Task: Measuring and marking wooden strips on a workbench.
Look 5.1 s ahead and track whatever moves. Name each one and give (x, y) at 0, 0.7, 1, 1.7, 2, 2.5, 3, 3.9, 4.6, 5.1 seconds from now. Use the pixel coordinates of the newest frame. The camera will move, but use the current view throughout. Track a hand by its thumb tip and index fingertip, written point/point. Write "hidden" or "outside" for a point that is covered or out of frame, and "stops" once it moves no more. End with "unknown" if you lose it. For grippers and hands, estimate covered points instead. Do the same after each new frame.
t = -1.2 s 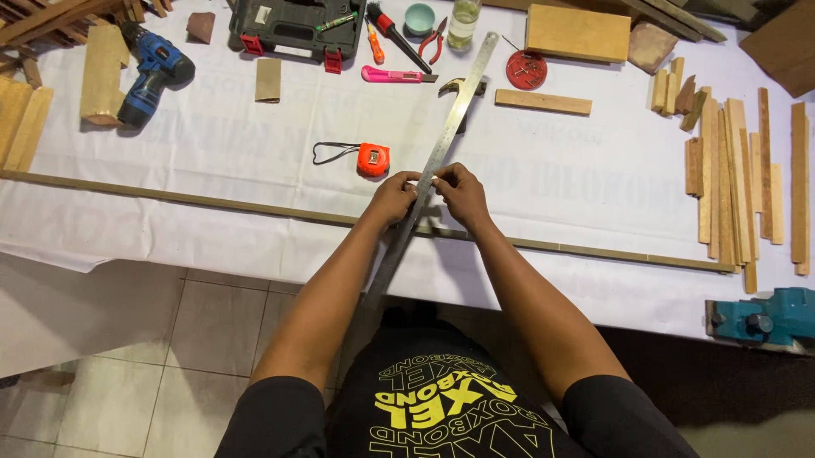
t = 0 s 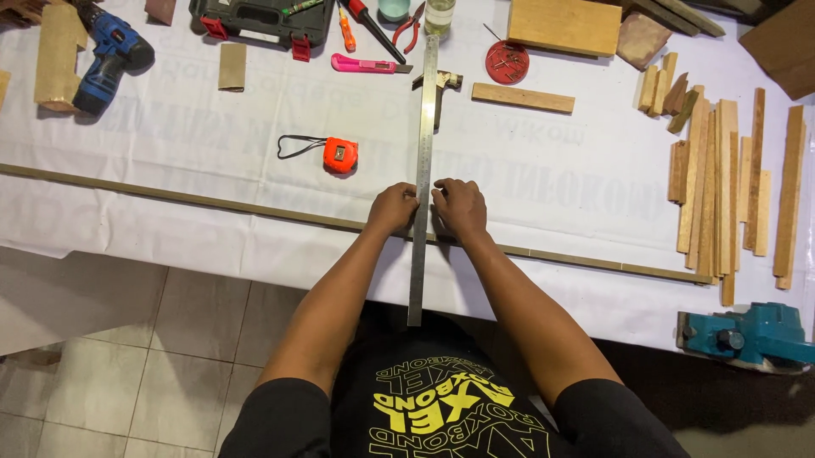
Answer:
long steel ruler: (424, 176) (364, 135) (232, 114) outside outside outside outside outside outside outside
left hand: (419, 200)/(415, 193) (376, 171)/(378, 158) (280, 158)/(284, 142) (75, 128)/(78, 106) (40, 95)/(42, 74) outside outside outside outside outside
right hand: (434, 191)/(437, 187) (386, 157)/(381, 152) (293, 150)/(289, 143) (98, 126)/(95, 118) (50, 93)/(44, 82) outside outside outside outside (21, 99)/(20, 81)

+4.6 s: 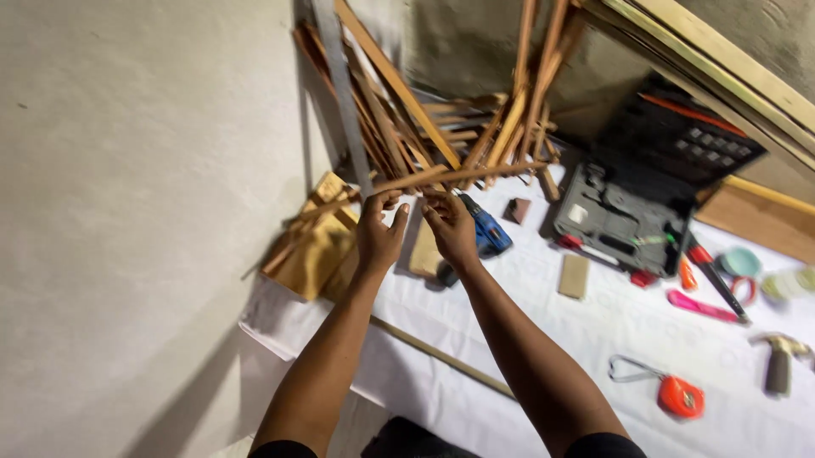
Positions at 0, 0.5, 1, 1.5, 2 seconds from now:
left hand: (405, 206)/(397, 194) (546, 309)/(542, 294) (629, 372)/(637, 351) outside/(750, 433) outside
right hand: (425, 208)/(428, 195) (572, 315)/(574, 299) (651, 382)/(664, 362) outside/(767, 448) outside

